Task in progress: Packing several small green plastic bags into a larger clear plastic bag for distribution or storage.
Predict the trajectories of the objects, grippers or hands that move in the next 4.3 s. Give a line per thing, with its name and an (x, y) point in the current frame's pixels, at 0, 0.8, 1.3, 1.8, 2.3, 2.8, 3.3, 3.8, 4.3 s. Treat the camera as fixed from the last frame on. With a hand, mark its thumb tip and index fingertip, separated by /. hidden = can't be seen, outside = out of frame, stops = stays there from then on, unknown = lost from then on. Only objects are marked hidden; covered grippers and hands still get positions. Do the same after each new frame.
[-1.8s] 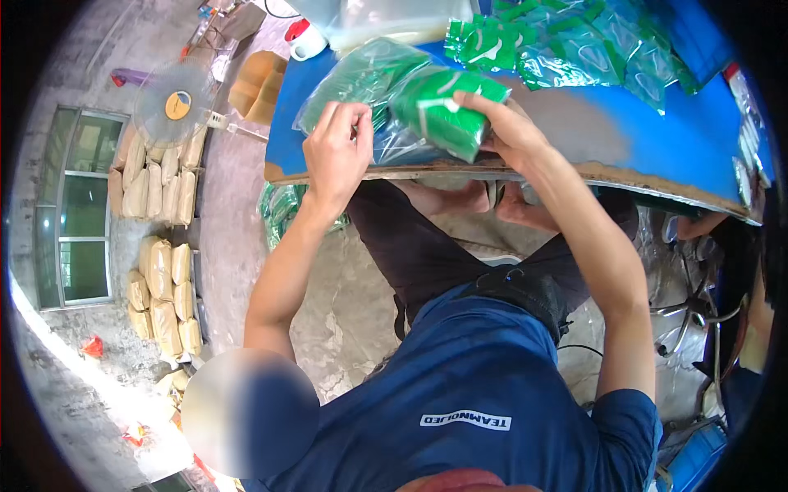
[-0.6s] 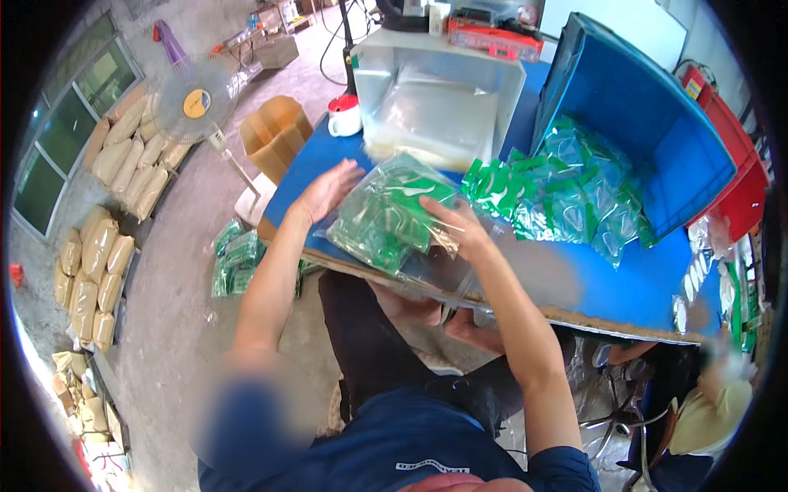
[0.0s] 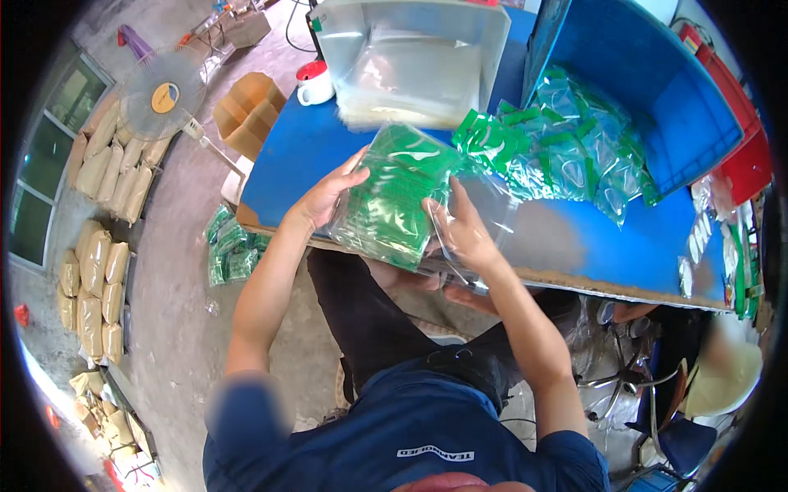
large clear plastic bag filled with green packets: (404, 199) (431, 218) (410, 201) (411, 206) (411, 206) (421, 205) stops
left hand: (365, 164)/(365, 143) (422, 184)/(431, 147) (366, 286)/(334, 248) (345, 311)/(332, 299) (387, 183)/(346, 147) (393, 190)/(353, 151) (389, 185)/(347, 148) (394, 191)/(351, 149) (386, 186)/(349, 148)
right hand: (427, 187)/(443, 174) (409, 272)/(413, 259) (379, 269)/(380, 248) (370, 310)/(369, 300) (381, 317)/(384, 312) (379, 311)/(382, 306) (432, 330)/(436, 322) (408, 326)/(405, 321) (562, 379)/(568, 383)

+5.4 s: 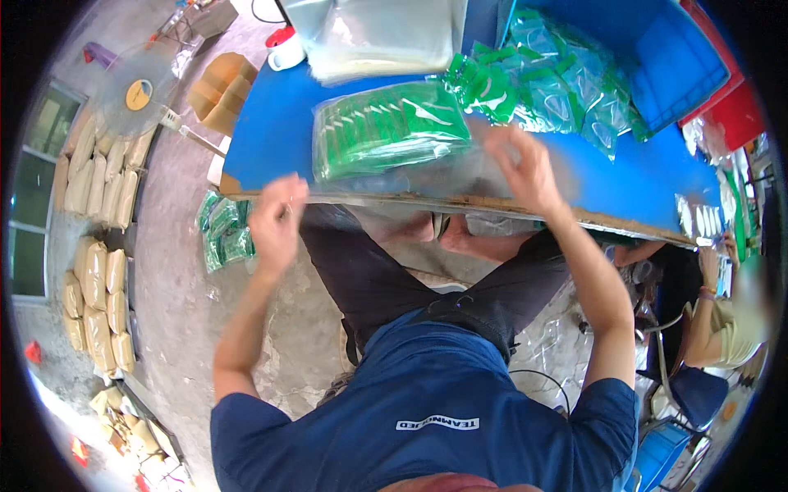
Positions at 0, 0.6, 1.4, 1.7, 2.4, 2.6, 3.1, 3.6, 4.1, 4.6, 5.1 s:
large clear plastic bag filled with green packets: (392, 133) (387, 92) (387, 162) (395, 184) (402, 187) (402, 200) (420, 204) (265, 283) (236, 231) hidden hidden
left hand: (303, 189)/(303, 184) (238, 69)/(248, 67) (258, 163)/(273, 162) (288, 196)/(303, 207) (343, 194)/(308, 186) (353, 208)/(331, 203) (339, 208)/(363, 207) (291, 291)/(297, 276) (213, 246)/(228, 240) (407, 238)/(413, 235) (405, 226)/(391, 202)
right hand: (495, 147)/(493, 137) (512, 16)/(504, 21) (499, 115)/(494, 134) (482, 171)/(480, 197) (487, 176)/(490, 194) (468, 167)/(483, 144) (482, 153)/(497, 139) (388, 263)/(390, 241) (511, 104)/(531, 68) (468, 150)/(493, 104) (421, 195)/(428, 172)

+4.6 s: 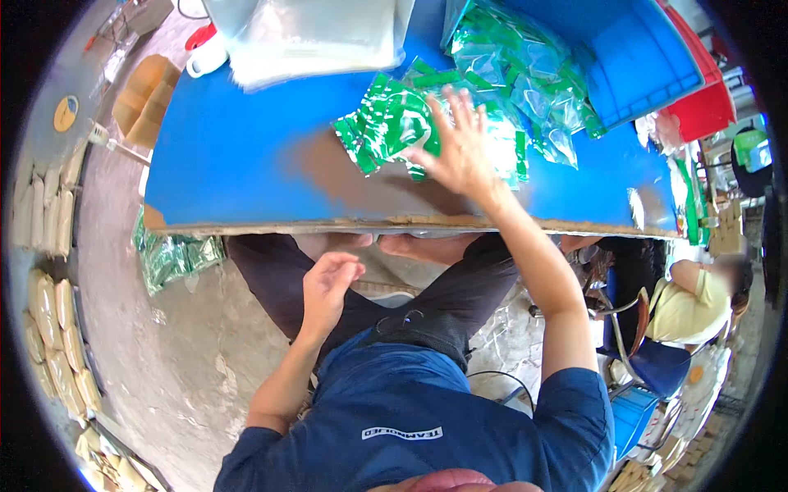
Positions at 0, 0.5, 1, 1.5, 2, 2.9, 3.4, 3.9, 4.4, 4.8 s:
thick stack of small green plastic bags: hidden (325, 238) (316, 254) (264, 252) (361, 243) (368, 225) (380, 221) (380, 235) (368, 229) (351, 225)
left hand: (345, 262)/(351, 257) (341, 254)/(323, 226) (319, 273)/(314, 261) (290, 262)/(269, 229) (361, 273)/(356, 241) (380, 247)/(380, 226) (386, 250)/(384, 229) (387, 265)/(390, 241) (374, 253)/(372, 228) (356, 256)/(353, 228)
right hand: (405, 158)/(434, 103) (356, 219)/(361, 190) (345, 209)/(341, 203) (343, 226)/(334, 201) (471, 200)/(487, 164) (436, 194)/(438, 164) (436, 224)/(435, 200) (455, 186)/(475, 175) (438, 184)/(436, 161) (438, 144)/(448, 120)

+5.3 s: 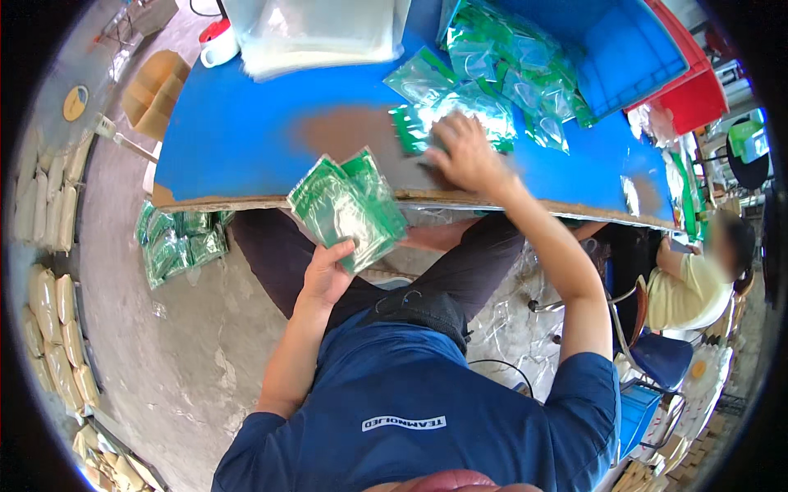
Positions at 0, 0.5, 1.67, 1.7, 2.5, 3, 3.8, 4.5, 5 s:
thick stack of small green plastic bags: (347, 210) (343, 200) (318, 202) (318, 204) (345, 203) (309, 209) (320, 209) (343, 203) (334, 201)
left hand: (350, 241)/(352, 213) (337, 231)/(336, 203) (322, 230)/(312, 205) (324, 229)/(314, 205) (339, 238)/(346, 209) (298, 247)/(308, 220) (320, 238)/(323, 210) (342, 234)/(344, 211) (337, 233)/(336, 207)
right hand: (431, 148)/(437, 123) (405, 116)/(414, 87) (374, 191)/(365, 173) (373, 196)/(363, 180) (488, 122)/(488, 108) (431, 161)/(447, 130) (397, 177)/(421, 151) (429, 194)/(446, 158) (404, 203)/(401, 181)

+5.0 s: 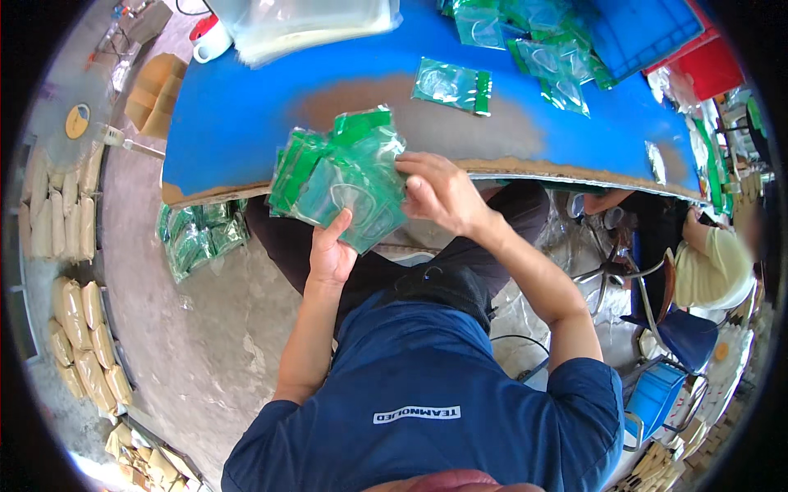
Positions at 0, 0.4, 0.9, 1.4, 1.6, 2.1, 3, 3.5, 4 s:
thick stack of small green plastic bags: (341, 180) (343, 181) (356, 185) (336, 182) (324, 178) (327, 185) (333, 179) (356, 179) (356, 180)
left hand: (348, 213)/(346, 186) (343, 214)/(344, 189) (356, 222)/(357, 194) (327, 219)/(333, 192) (320, 216)/(325, 188) (326, 218)/(334, 192) (328, 217)/(333, 191) (353, 219)/(355, 192) (357, 216)/(359, 192)
right hand: (412, 175)/(408, 154) (397, 158)/(401, 157) (510, 80)/(523, 71) (441, 85)/(441, 80) (390, 173)/(380, 149) (391, 184)/(378, 159) (427, 125)/(434, 115) (456, 115)/(473, 100) (496, 115)/(515, 111)

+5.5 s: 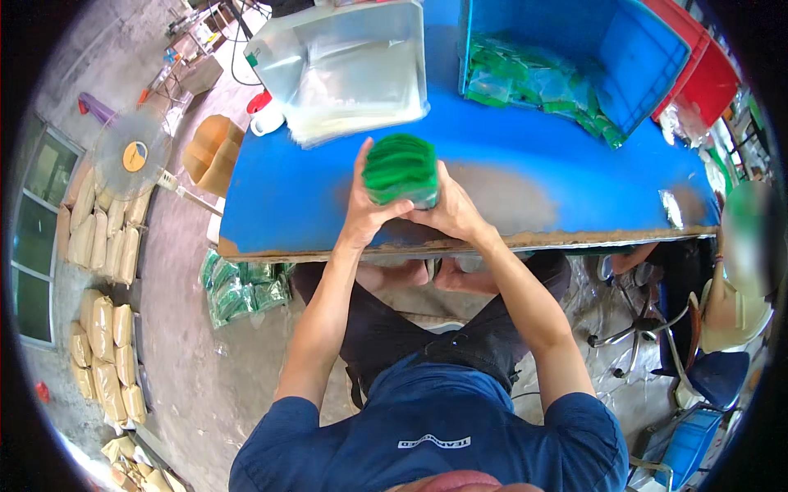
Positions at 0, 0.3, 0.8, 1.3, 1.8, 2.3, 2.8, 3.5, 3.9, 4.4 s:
thick stack of small green plastic bags: (401, 171) (397, 173) (414, 160) (428, 191) (400, 199) (415, 211) (434, 214) (492, 214) (486, 206) (481, 196)
empty large clear plastic bag: hidden hidden hidden hidden hidden (357, 85) (357, 85) (362, 89) (358, 85) (375, 120)
left hand: (411, 205)/(368, 140) (408, 197)/(371, 141) (424, 203)/(389, 160) (428, 230)/(379, 160) (424, 223)/(395, 173) (355, 187)/(360, 167) (387, 178)/(387, 159) (348, 100)/(340, 104) (354, 98)/(348, 99) (382, 99)/(372, 100)
right hand: (405, 217)/(421, 156) (404, 207)/(423, 151) (424, 181)/(427, 158) (437, 216)/(446, 167) (413, 222)/(401, 137) (397, 205)/(423, 172) (410, 214)/(417, 181) (521, 198)/(499, 191) (515, 192)/(492, 187) (508, 178)/(485, 177)

